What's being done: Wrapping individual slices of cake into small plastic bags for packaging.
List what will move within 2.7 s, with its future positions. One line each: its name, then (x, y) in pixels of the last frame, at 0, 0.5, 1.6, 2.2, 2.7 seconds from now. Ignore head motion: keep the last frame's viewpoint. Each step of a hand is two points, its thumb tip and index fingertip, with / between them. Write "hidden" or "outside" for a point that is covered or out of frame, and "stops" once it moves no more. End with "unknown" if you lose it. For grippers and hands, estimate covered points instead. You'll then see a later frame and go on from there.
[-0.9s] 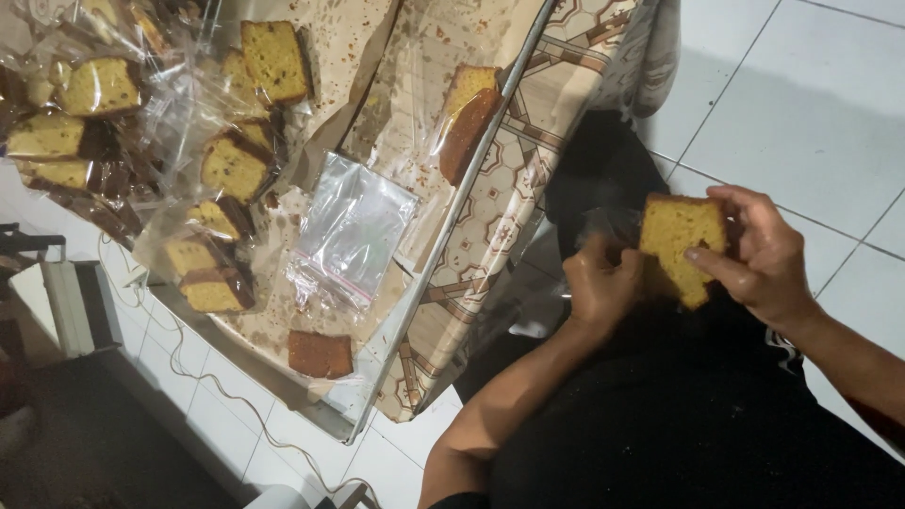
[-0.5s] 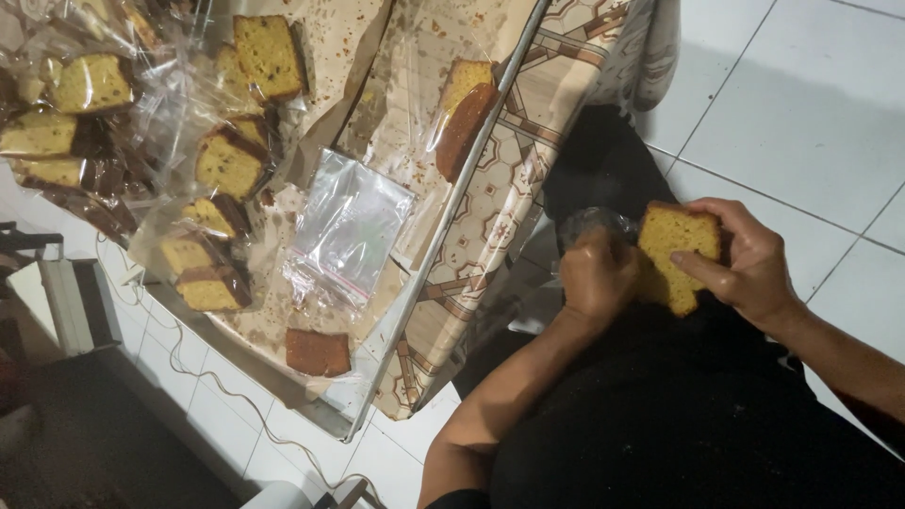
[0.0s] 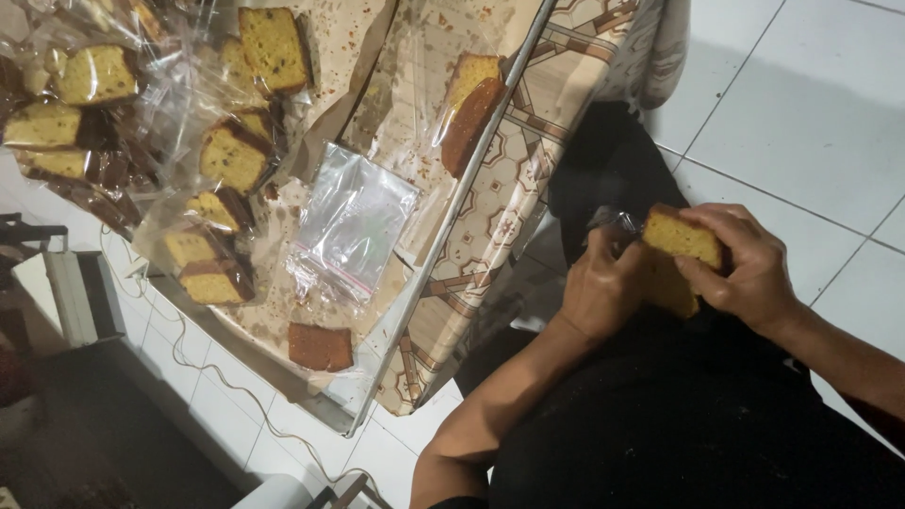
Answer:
yellow cake slice with brown crust: (677, 257) (662, 273) (646, 282) (635, 282) (626, 279)
small clear plastic bag: (618, 230) (628, 249) (625, 287) (617, 293) (582, 294)
left hand: (646, 269)/(639, 254) (622, 241)/(617, 233) (600, 263)/(603, 257) (595, 241)/(601, 238) (586, 228)/(590, 213)
right hand: (679, 258)/(686, 212) (670, 273)/(660, 233) (662, 288)/(629, 260) (657, 275)/(650, 277) (631, 258)/(614, 228)

